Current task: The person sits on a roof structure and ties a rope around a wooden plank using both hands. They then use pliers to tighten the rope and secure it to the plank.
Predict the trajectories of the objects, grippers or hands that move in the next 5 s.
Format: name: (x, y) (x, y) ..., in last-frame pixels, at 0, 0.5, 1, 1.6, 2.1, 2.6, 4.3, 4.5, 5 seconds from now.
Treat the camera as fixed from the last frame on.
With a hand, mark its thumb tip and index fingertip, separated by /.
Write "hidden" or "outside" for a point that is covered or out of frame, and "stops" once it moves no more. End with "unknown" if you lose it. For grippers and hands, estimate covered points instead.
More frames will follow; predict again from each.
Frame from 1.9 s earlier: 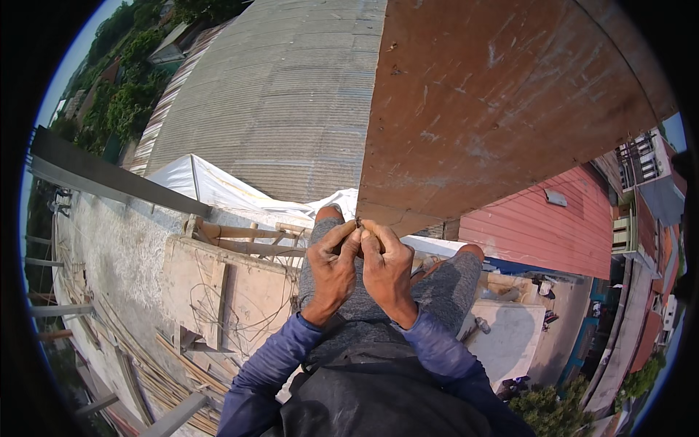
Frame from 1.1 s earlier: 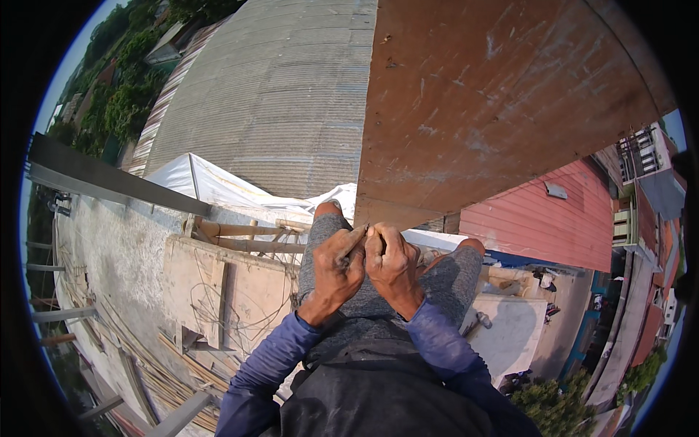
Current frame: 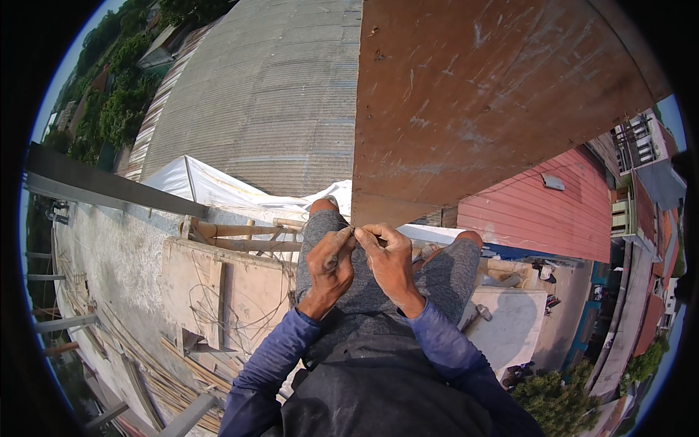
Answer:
thin metal tie wire: (354, 229) (355, 227) (358, 223) (357, 222) (356, 222) (352, 217) (375, 245) stops
left hand: (349, 241)/(352, 228) (350, 238)/(349, 226) (353, 236)/(353, 223) (352, 229)/(355, 220) (352, 229)/(356, 226) (349, 219)/(356, 222) (361, 237)/(372, 243) (365, 244)/(374, 246) (364, 243)/(373, 242)
right hand: (361, 228)/(362, 229) (361, 233)/(365, 228) (361, 230)/(363, 226) (361, 231)/(362, 226) (364, 230)/(364, 224) (358, 224)/(359, 221) (383, 250)/(385, 250) (385, 256)/(383, 260) (382, 254)/(385, 250)

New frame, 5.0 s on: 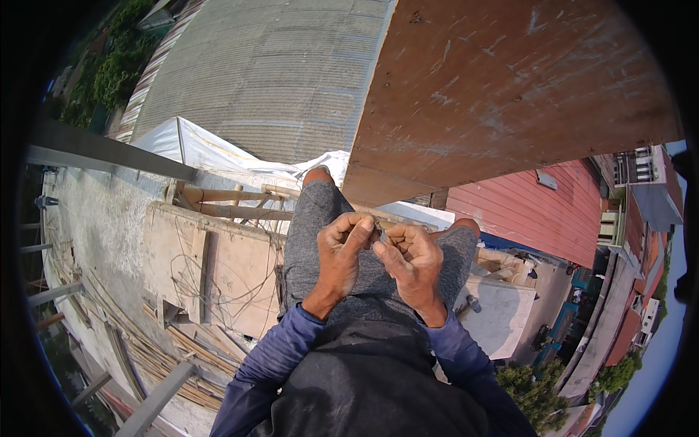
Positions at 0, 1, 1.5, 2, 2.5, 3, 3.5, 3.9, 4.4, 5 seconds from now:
thin metal tie wire: (379, 231) (388, 219) (386, 210) (383, 212) (380, 210) (373, 212) (367, 213) (363, 209) (365, 200) (328, 216)
left hand: (366, 223)/(375, 223) (381, 226)/(384, 219) (381, 219)/(384, 209) (380, 222)/(380, 214) (369, 219)/(371, 210) (366, 216)/(367, 207) (366, 223)/(371, 212) (362, 220)/(368, 207) (359, 200)/(366, 202) (329, 223)/(323, 239)
right hand: (386, 238)/(389, 233) (400, 218)/(388, 225) (392, 210)/(388, 213) (390, 216)/(391, 220) (385, 221)/(389, 222) (378, 221)/(382, 220) (380, 229)/(375, 213) (371, 222)/(372, 216) (367, 206)/(366, 209) (339, 216)/(328, 209)

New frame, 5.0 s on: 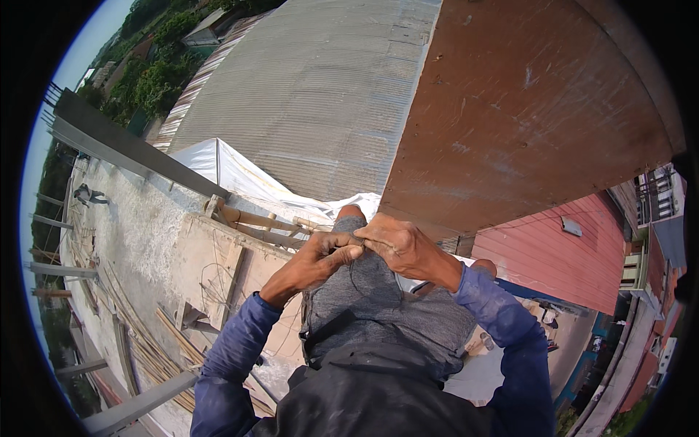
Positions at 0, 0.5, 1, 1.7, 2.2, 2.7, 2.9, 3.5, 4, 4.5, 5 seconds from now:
thin metal tie wire: (359, 243) (353, 240) (367, 275) (383, 281) (389, 291) (384, 265) (384, 264) (384, 266) (393, 260) (399, 267) (402, 263)
left hand: (360, 247)/(353, 262) (351, 240)/(345, 250) (365, 279)/(358, 279) (375, 284)/(366, 280) (375, 290)/(368, 288) (379, 262)/(362, 278) (383, 261)/(374, 279) (379, 276)/(376, 271) (383, 267)/(379, 263) (394, 267)/(383, 271) (399, 257)/(384, 270)
right hand: (369, 243)/(360, 237) (344, 266)/(360, 233) (374, 287)/(373, 274) (392, 291)/(397, 289) (401, 298)/(398, 293) (388, 279)/(385, 270) (385, 274)/(384, 259) (390, 260)/(390, 269) (402, 266)/(400, 255) (403, 284)/(396, 272) (414, 270)/(413, 251)

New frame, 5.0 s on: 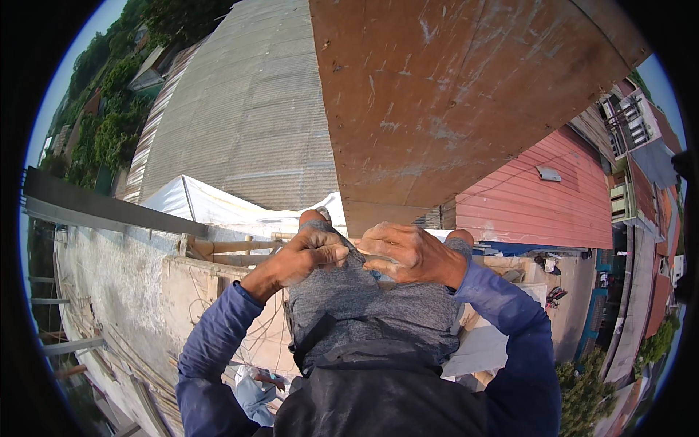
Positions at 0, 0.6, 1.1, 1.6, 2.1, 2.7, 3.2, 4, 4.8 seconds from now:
thin metal tie wire: (356, 257) (354, 253) (350, 251) (353, 258) (349, 240) (353, 246) (355, 250) (353, 240) (379, 233)
left hand: (350, 253)/(340, 269) (343, 264)/(342, 263) (344, 256)/(327, 261) (339, 261)/(340, 260) (340, 241)/(342, 253) (346, 236)/(339, 254) (353, 255)/(335, 259) (344, 236)/(328, 240) (382, 229)/(364, 233)
right hand: (371, 261)/(364, 243) (358, 243)/(357, 251) (363, 258)/(358, 239) (355, 265)/(358, 260) (368, 253)/(359, 237) (355, 256)/(366, 243) (360, 243)/(361, 260) (367, 264)/(358, 265) (373, 251)/(375, 251)

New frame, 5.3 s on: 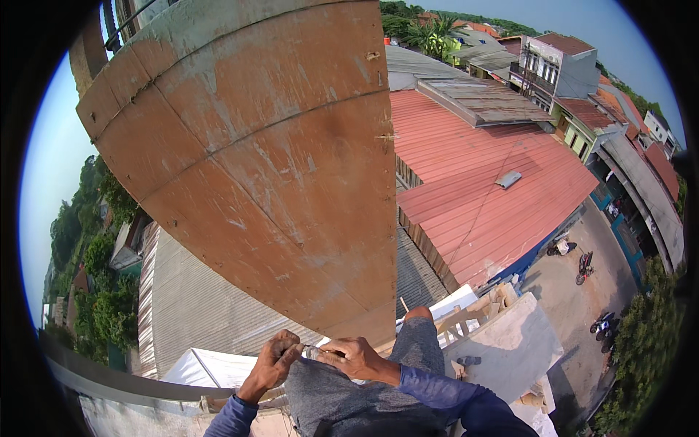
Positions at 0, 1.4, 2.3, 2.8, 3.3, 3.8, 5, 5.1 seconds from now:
thin metal tie wire: (309, 347) (277, 265) (327, 288) (370, 283) (408, 242) (466, 189) (394, 116) (390, 112)
left hand: (302, 347)/(298, 355) (231, 323)/(230, 329) (316, 295)/(304, 297) (288, 349)/(279, 347) (305, 359)/(299, 354) (355, 363)/(355, 358) (230, 326)/(230, 326) (224, 321)/(224, 320)
right hand: (319, 357)/(319, 346) (399, 231)/(405, 234) (329, 305)/(335, 283) (443, 221)/(443, 215) (506, 185)/(503, 187) (506, 164)/(501, 166) (412, 118)/(414, 119) (408, 114)/(410, 115)

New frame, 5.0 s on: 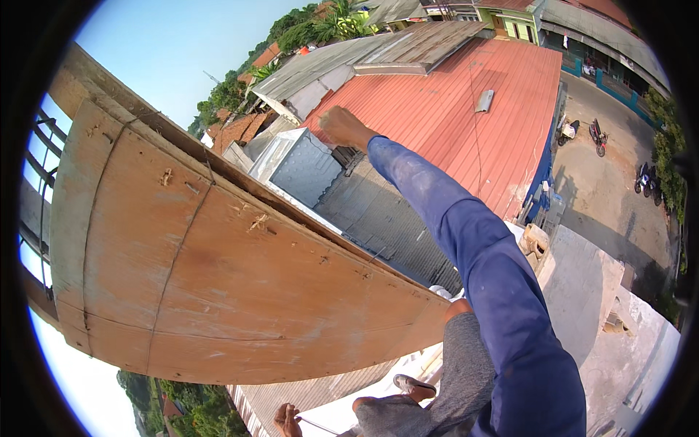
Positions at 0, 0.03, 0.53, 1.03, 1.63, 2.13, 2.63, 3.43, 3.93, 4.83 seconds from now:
thin metal tie wire: (311, 140) (305, 140) (305, 142) (311, 149) (217, 293) (185, 368) (204, 312) (245, 314) (254, 310) (204, 336)
left hand: (290, 405)/(291, 403) (282, 403)/(284, 401) (265, 378)/(269, 375) (260, 385)/(263, 384) (253, 385)/(249, 381) (215, 333)/(213, 327) (178, 319)/(178, 304) (207, 344)/(201, 341) (219, 360)/(214, 340) (205, 369)/(210, 362)
right hand: (329, 130)/(332, 128) (322, 129)/(326, 128) (307, 127)/(314, 125) (318, 140)/(322, 137) (301, 123)/(311, 116) (288, 157)/(296, 152) (304, 139)/(311, 136) (326, 126)/(335, 128) (334, 124)/(343, 127) (339, 127)/(347, 132)

